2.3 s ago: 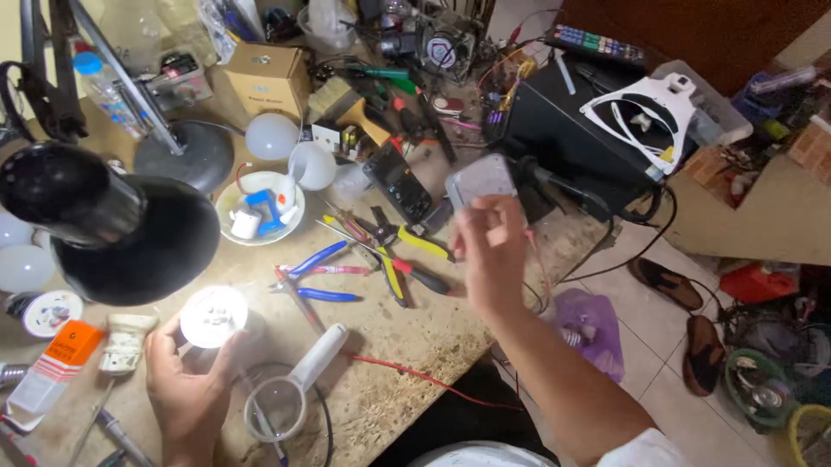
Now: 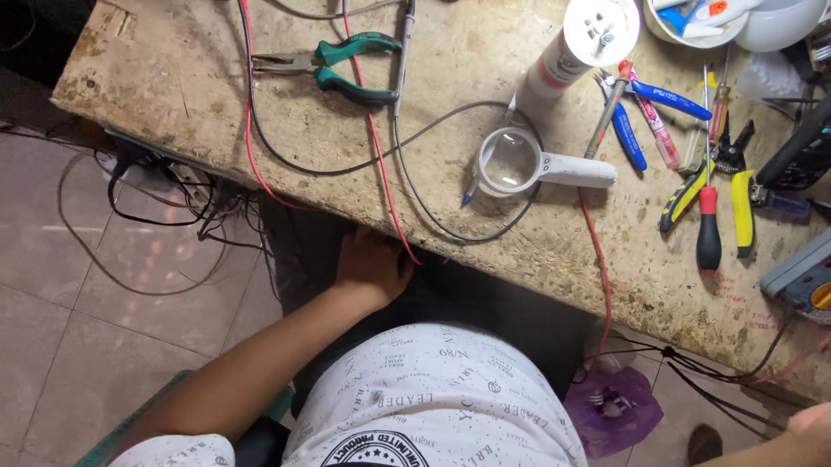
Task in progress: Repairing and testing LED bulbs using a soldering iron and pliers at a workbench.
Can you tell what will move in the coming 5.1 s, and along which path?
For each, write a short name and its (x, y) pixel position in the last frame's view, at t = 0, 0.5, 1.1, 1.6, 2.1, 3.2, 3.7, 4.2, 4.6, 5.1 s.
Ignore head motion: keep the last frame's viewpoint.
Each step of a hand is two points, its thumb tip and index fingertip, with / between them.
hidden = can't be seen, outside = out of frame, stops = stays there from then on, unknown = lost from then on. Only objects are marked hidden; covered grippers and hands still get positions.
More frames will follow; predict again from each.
soldering iron with black and gray handle: hidden hidden outside outside outside (810, 176) outside (755, 83) (754, 78) (748, 82)
thin solder wire: hidden hidden (360, 298) (345, 212) outside (467, 70) (490, 50) (503, 52) (512, 54) (551, 40)
left hand: (416, 265)/(400, 246) (424, 262)/(415, 246) (338, 282)/(339, 269) (203, 106)/(143, 49) outside (595, 9)/(559, 6) outside outside outside (609, 11)/outside

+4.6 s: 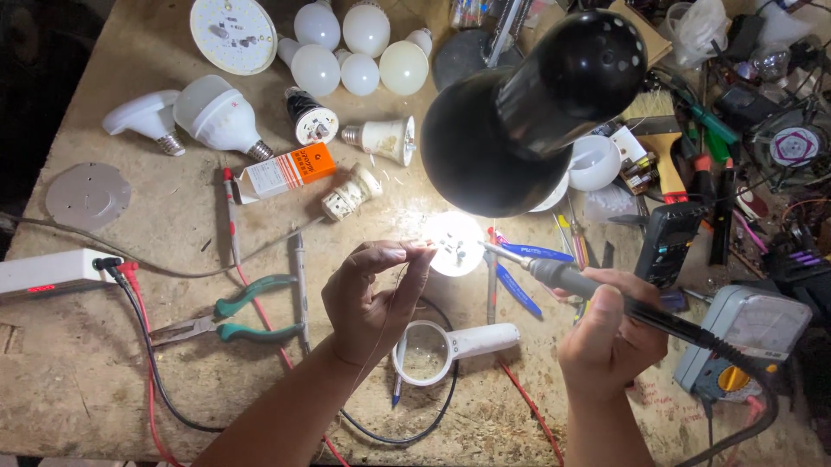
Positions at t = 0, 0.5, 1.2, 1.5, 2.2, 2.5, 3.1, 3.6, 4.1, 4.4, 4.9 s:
thin solder wire: (380, 330) (404, 329) (410, 334) stops
left hand: (430, 257)/(403, 259) (447, 275)/(435, 271) (449, 280)/(443, 277) (448, 278)/(443, 277) (448, 279)/(445, 272) (447, 278)/(447, 270) (449, 276)/(446, 268) (446, 271)/(440, 267) (453, 272)/(445, 267) stops
right hand: (606, 291)/(590, 279) (604, 294)/(590, 284) (590, 285)/(576, 274) stops

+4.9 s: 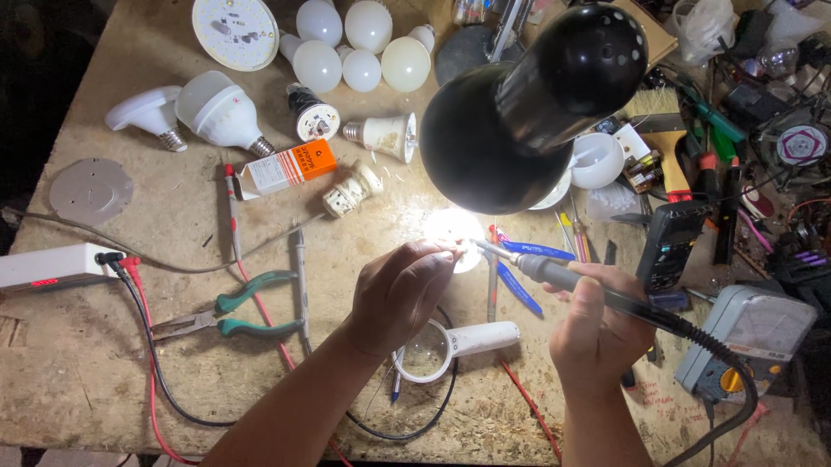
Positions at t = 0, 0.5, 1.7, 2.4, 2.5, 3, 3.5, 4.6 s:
soldering iron with black and gray handle: (562, 276) (568, 278) (628, 268) (612, 274) (610, 273) (612, 271) (598, 266) (568, 245)
thin solder wire: (409, 331) (408, 330) (394, 326) (403, 322) (400, 319) (388, 310) (327, 337) (328, 331)
left hand: (453, 264)/(445, 262) (448, 261)/(438, 260) (430, 269)/(404, 207) (463, 276)/(424, 218) (465, 278)/(423, 216) (464, 277)/(431, 210) (381, 231)/(379, 214) (406, 239)/(375, 248)
right hand: (587, 281)/(575, 270) (594, 284)/(581, 272) (670, 277)/(646, 271) (649, 283)/(628, 273) (646, 282)/(623, 273) (658, 270)/(621, 268) (634, 274)/(609, 266) (599, 244)/(572, 246)

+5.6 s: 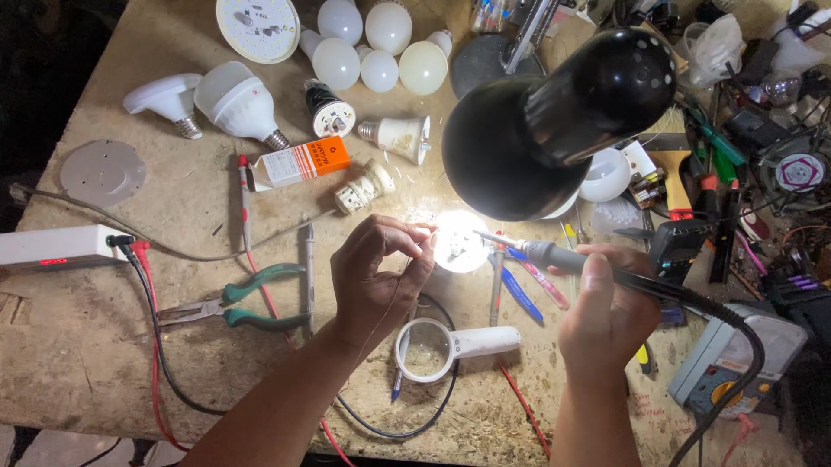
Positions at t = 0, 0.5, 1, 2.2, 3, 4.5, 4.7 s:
left hand: (432, 238)/(417, 260) (439, 238)/(420, 261) (440, 238)/(423, 260) (438, 239)/(424, 259) (412, 224)/(400, 243) (444, 237)/(425, 246) (443, 237)/(424, 247)
right hand: (600, 263)/(580, 260) (602, 259)/(587, 256) (598, 261)/(580, 257) (596, 265)/(581, 262) (611, 270)/(625, 256) (589, 263)/(575, 258) (591, 265)/(575, 259)

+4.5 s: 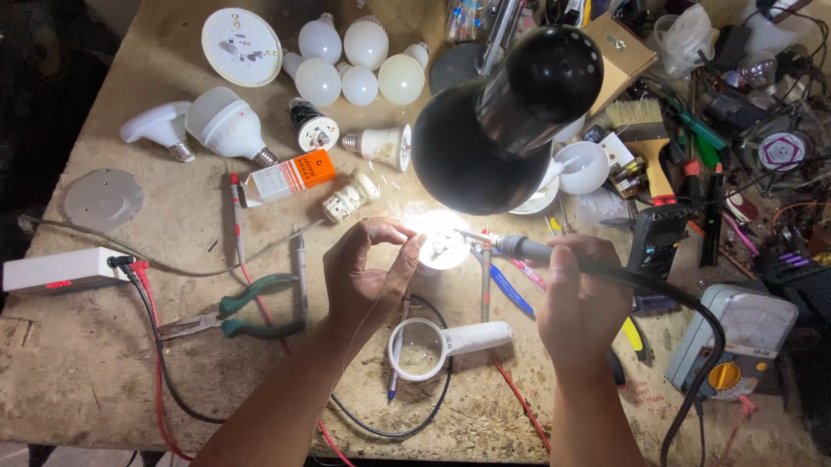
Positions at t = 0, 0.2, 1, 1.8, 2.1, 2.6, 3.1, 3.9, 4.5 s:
soldering iron with black and gray handle: (543, 253) (540, 253) (544, 253) outside outside outside outside hidden hidden
thin solder wire: (360, 327) (361, 328) (361, 329) (344, 298) (340, 291) (335, 276) hidden hidden hidden
left hand: (423, 235)/(404, 245) (422, 236)/(403, 245) (422, 233)/(403, 246) (391, 233)/(396, 229) (370, 242)/(380, 231) (354, 225)/(380, 212) (436, 286)/(399, 193) (454, 280)/(426, 224) (450, 262)/(423, 210)
right hand: (563, 251)/(550, 247) (564, 252)/(550, 248) (563, 254)/(547, 248) outside outside outside (805, 395)/(824, 388) (503, 281)/(510, 250) (442, 285)/(465, 224)

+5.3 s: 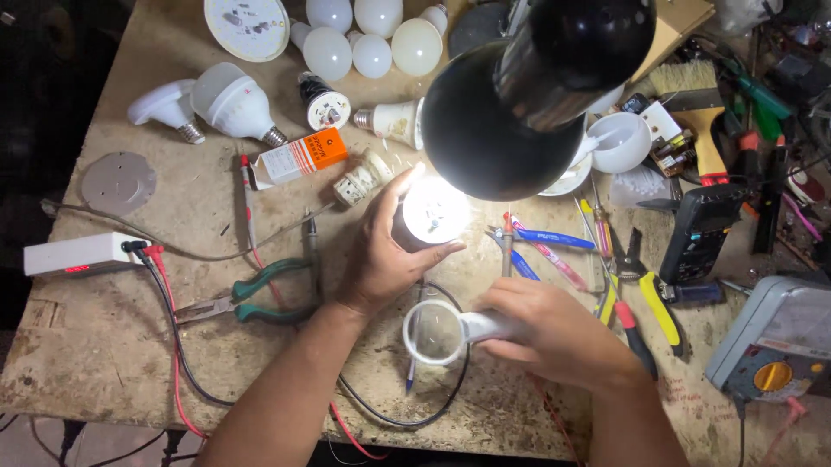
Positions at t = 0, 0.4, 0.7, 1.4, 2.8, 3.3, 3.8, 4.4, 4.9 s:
open LED bulb with exposed circuit board: (435, 211) (439, 218) (444, 222) (446, 223) (450, 226) (450, 227) (450, 234) (476, 259) (476, 260)
white magnifying glass: (465, 328) (515, 273) (512, 271) (508, 273) (513, 273) (514, 274) (538, 284) (550, 271) (559, 263)
left hand: (462, 247)/(414, 170) (462, 251)/(429, 184) (467, 259)/(433, 191) (469, 265)/(431, 196) (473, 274)/(436, 201) (476, 276)/(437, 202) (457, 269)/(436, 207) (487, 292)/(489, 228) (485, 288)/(484, 226)
right hand: (475, 349)/(479, 319) (511, 302)/(532, 258) (504, 299)/(524, 258) (500, 301)/(526, 258) (502, 300)/(533, 260) (504, 302)/(535, 260) (515, 310)/(544, 276) (503, 251)/(535, 272) (517, 241)/(543, 262)

